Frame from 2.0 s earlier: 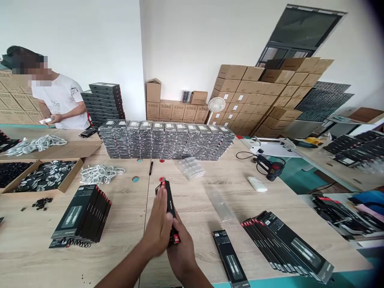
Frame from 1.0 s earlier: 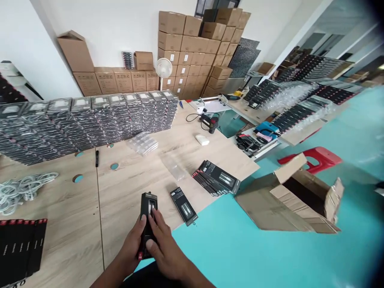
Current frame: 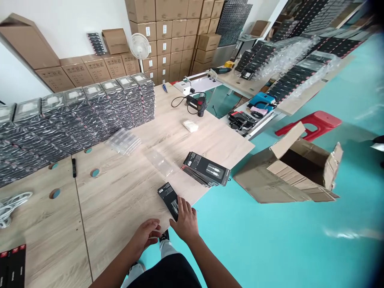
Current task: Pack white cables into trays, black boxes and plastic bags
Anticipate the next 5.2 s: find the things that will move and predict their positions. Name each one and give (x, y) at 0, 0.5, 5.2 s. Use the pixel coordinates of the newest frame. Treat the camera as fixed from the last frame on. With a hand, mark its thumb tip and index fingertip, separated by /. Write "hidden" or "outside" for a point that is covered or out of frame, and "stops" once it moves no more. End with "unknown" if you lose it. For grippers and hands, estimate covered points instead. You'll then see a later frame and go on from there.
black retail cable box: (170, 200) (178, 198) hidden
left hand: (158, 221)/(159, 221) (163, 222)/(163, 221) outside
right hand: (175, 218)/(178, 196) (187, 215)/(187, 195) (72, 242)/(83, 248)

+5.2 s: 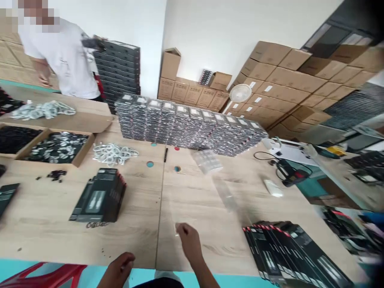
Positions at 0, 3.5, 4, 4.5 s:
coiled white cable: hidden (136, 154) (151, 207) (161, 213)
right hand: (178, 222)/(177, 232) (135, 153)/(134, 155) (155, 205)/(155, 213) (161, 220)/(155, 224)

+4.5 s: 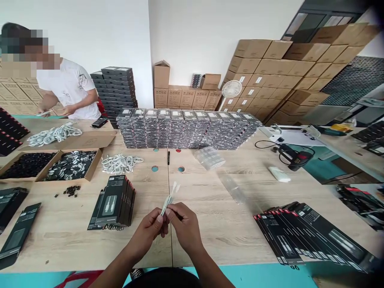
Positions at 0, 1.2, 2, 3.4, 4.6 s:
coiled white cable: (167, 204) (165, 207) (165, 223) (161, 224) (160, 218)
left hand: (164, 214)/(168, 223) (154, 208)/(159, 220) (163, 243)/(169, 245) (158, 239)/(161, 246) (156, 224)/(156, 226)
right hand: (168, 210)/(163, 214) (174, 208)/(170, 200) (166, 213)/(165, 219) (167, 209)/(167, 212) (168, 208)/(168, 215)

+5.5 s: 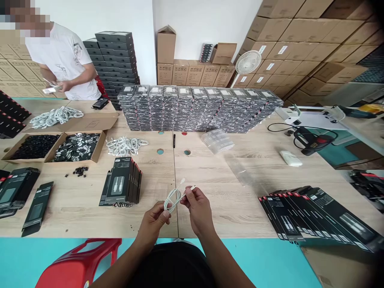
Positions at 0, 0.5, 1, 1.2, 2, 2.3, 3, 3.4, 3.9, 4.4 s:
coiled white cable: (173, 200) (169, 200) (165, 202) (161, 202) (158, 194) (158, 204) (160, 208) (156, 204) stops
left hand: (169, 210)/(172, 205) (166, 209)/(166, 206) (163, 209)/(161, 212) (161, 208)/(158, 213) (159, 201)/(156, 193) (156, 195)/(161, 197) (152, 192)/(156, 203) (152, 191)/(155, 197) (148, 187)/(154, 193) (147, 190)/(157, 202)
right hand: (187, 188)/(185, 190) (177, 200)/(176, 200) (174, 198)/(173, 196) (169, 198)/(168, 199) (161, 203)/(159, 202) (163, 214)/(161, 217) (173, 224)/(173, 229) (173, 207)/(169, 207) (172, 223)/(173, 231) (167, 216)/(169, 226)

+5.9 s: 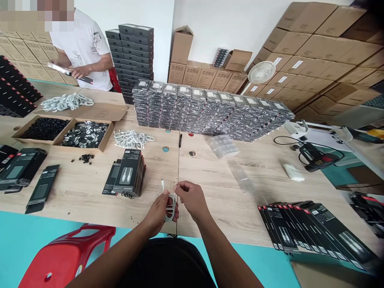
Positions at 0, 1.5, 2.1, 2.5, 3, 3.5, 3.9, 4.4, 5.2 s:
coiled white cable: (170, 207) (170, 208) (171, 207) (172, 203) (171, 204) (173, 203) (169, 202) (171, 203) (180, 210)
left hand: (168, 189)/(173, 203) (168, 191)/(177, 201) (172, 195)/(176, 202) (181, 205)/(178, 198) (179, 203)/(176, 210) (176, 206)/(173, 209) (178, 206)/(173, 210) (179, 203)/(178, 210) (166, 195)/(167, 197)
right hand: (175, 184)/(175, 189) (173, 196)/(174, 204) (179, 190)/(173, 191) (180, 192)/(178, 194) (181, 197)/(176, 206) (178, 196)/(178, 204) (178, 196)/(177, 203) (179, 195)/(176, 196) (182, 195)/(178, 201)

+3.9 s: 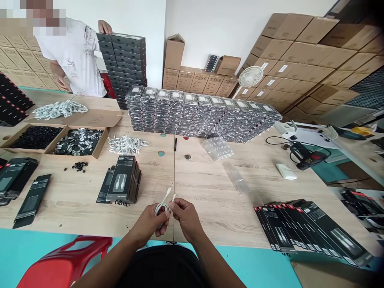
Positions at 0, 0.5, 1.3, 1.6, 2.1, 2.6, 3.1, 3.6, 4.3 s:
coiled white cable: (163, 208) (164, 209) (174, 215) (180, 222) (180, 216) (182, 216) (180, 214) (173, 214) (177, 222)
clear plastic tray: hidden hidden (163, 201) (159, 203) (173, 209) (179, 207) (175, 202) (169, 207) (174, 216)
left hand: (171, 211)/(167, 216) (172, 209)/(171, 216) (161, 201)/(162, 203) (159, 196)/(156, 193) (174, 207)/(172, 198) (182, 202)/(179, 202) (180, 197)/(174, 200) (174, 193)/(168, 198) (174, 198)/(170, 199)
right hand: (171, 201)/(170, 208) (172, 200)/(170, 201) (176, 200)/(173, 206) (176, 210)/(178, 213) (178, 210)/(178, 212) (181, 207)/(179, 212) (178, 213)/(173, 203) (174, 217)/(166, 207) (183, 210)/(179, 211)

